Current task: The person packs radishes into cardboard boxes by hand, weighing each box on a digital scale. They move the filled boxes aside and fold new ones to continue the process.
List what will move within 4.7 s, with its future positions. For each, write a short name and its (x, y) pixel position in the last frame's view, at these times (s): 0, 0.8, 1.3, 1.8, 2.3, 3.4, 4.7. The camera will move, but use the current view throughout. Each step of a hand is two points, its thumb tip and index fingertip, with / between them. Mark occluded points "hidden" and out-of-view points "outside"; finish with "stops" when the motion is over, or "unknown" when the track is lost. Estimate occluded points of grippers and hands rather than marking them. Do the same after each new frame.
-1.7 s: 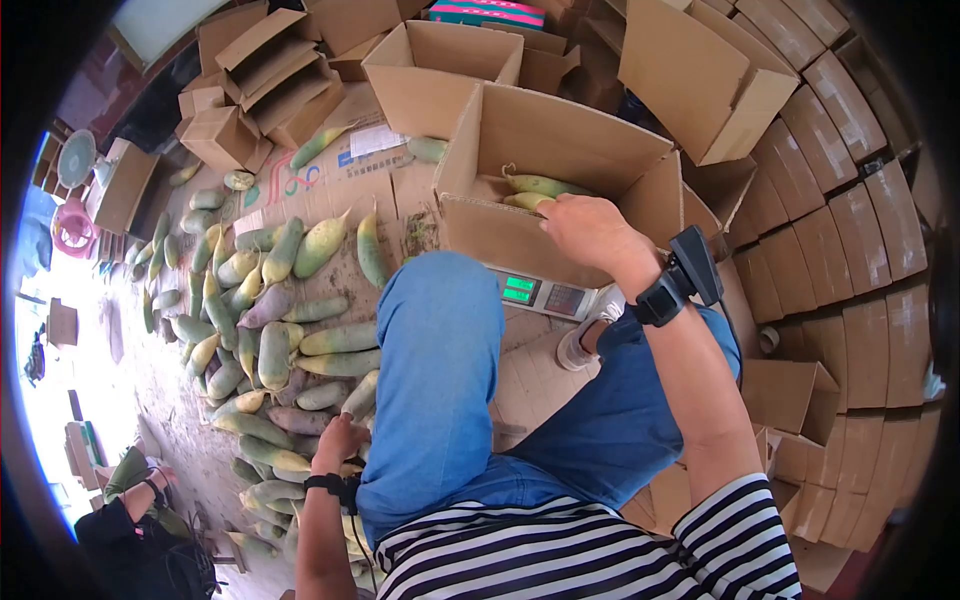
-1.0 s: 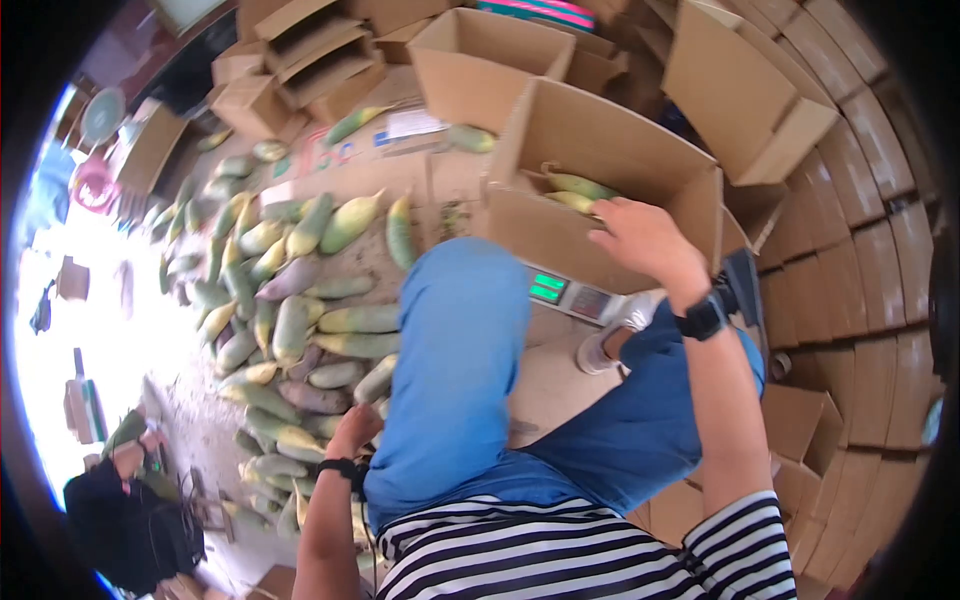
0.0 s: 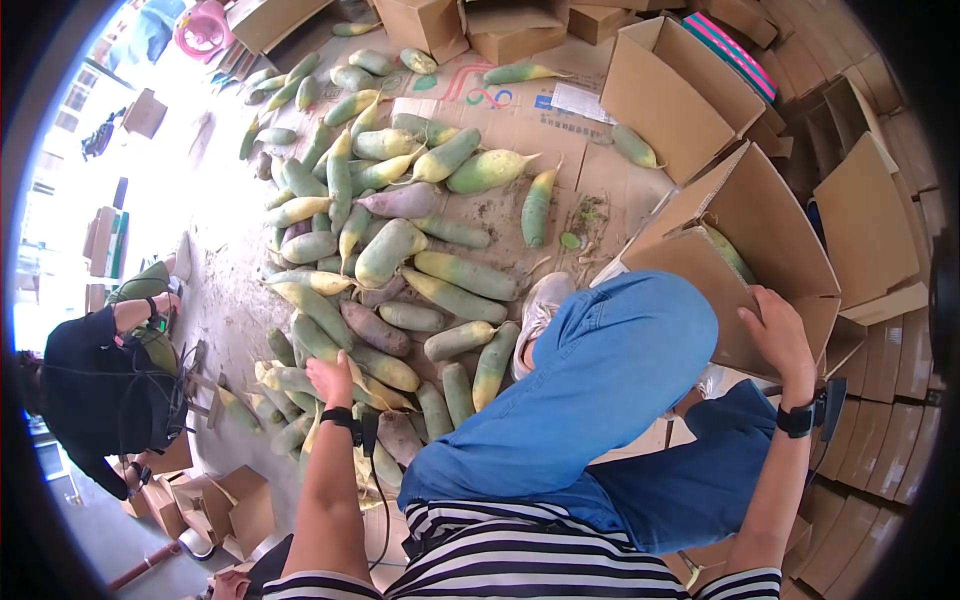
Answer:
green radish with long yellow root: (319, 343) (429, 272) (872, 292) (751, 257) hidden hidden hidden
long green radish with yellow tip: (318, 309) (318, 309) (318, 309) (318, 309) (318, 309) (312, 306) (778, 280)
left hand: (343, 355)/(316, 361) (414, 304)/(434, 309) (812, 381)/(807, 286) (673, 385)/(707, 306) (680, 396)/(720, 316) (349, 328)/(343, 329) (796, 340)/(760, 256)
right hand: (746, 312)/(754, 289) (761, 300)/(772, 279) (887, 313)/(869, 254) (753, 290)/(773, 251) (762, 291)/(769, 268) (757, 299)/(759, 294) (823, 322)/(856, 283)

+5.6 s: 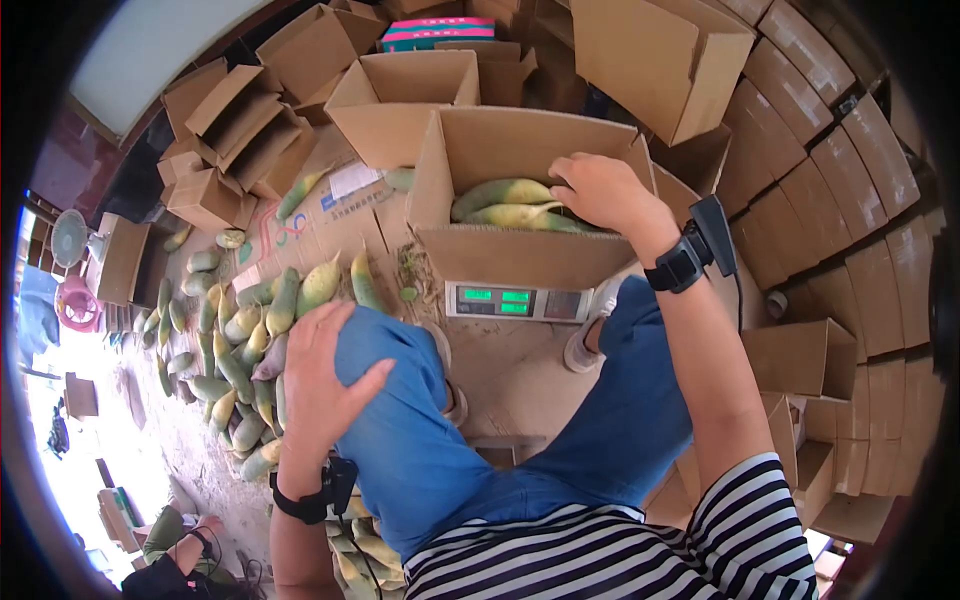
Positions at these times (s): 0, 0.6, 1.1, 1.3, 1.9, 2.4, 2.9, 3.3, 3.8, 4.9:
half-yellow, half-green radish: hidden hidden hidden hidden (303, 482) (300, 467) (344, 467) (282, 406) (429, 146) (529, 196)
left hand: (384, 367)/(349, 311) (389, 364)/(354, 309) (291, 356)/(283, 329) (296, 415)/(283, 404) (385, 448)/(370, 438) (319, 483)/(298, 480) (343, 490)/(318, 474) (315, 422)/(283, 402) (461, 262)/(399, 186) (403, 350)/(377, 306)
right hand: (558, 190)/(562, 178) (547, 229)/(547, 210) (549, 235)/(546, 216) (540, 240)/(537, 220) (522, 241)/(517, 222) (519, 244)/(512, 221) (539, 230)/(539, 209) (521, 184)/(518, 155) (504, 186)/(503, 112) (568, 177)/(571, 162)

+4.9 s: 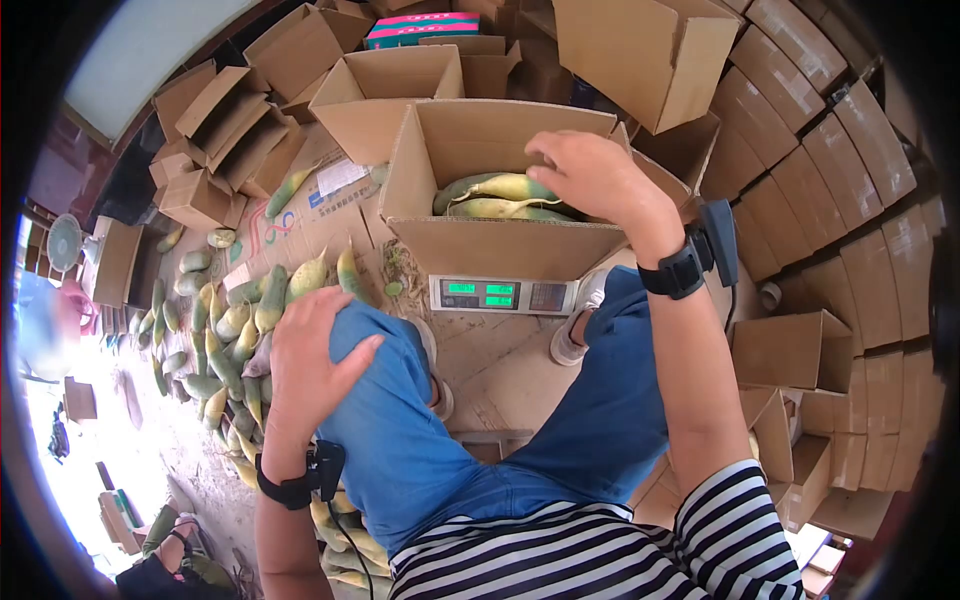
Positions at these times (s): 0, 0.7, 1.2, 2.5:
right hand: (536, 164)/(540, 150) (529, 198)/(535, 181) (521, 200)/(532, 187) (522, 214)/(522, 195)

